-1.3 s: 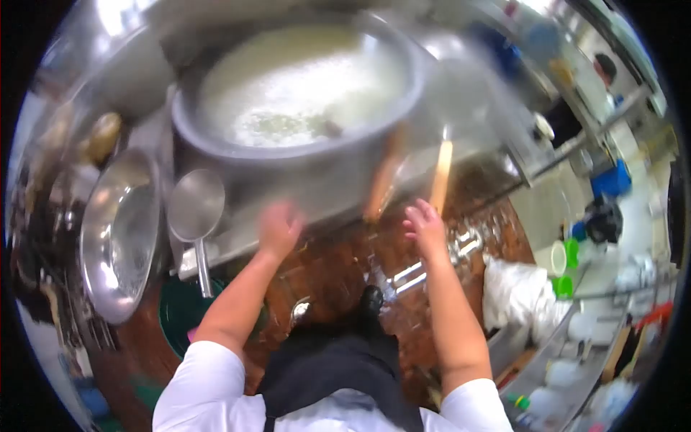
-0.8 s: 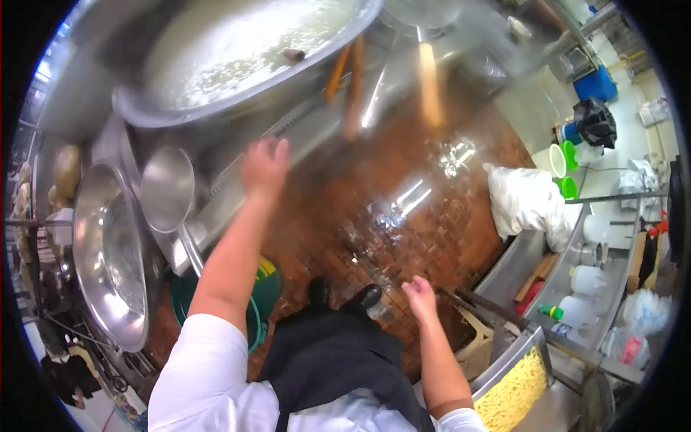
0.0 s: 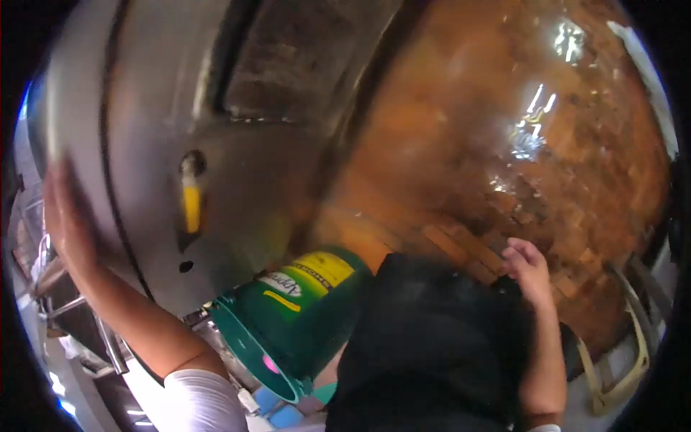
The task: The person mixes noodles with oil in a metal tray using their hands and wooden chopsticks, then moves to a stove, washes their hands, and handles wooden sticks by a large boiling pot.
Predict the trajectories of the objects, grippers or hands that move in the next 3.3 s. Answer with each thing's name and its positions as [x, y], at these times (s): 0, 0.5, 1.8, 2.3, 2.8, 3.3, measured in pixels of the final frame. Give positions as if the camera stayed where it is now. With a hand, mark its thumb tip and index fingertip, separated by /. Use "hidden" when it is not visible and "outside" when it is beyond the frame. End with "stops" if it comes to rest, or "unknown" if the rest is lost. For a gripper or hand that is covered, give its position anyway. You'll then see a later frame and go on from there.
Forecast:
left hand: [56, 165]/[58, 156] [46, 171]/[43, 168] [48, 167]/[54, 159] stops
right hand: [512, 250]/[513, 243] [496, 261]/[499, 241] unknown

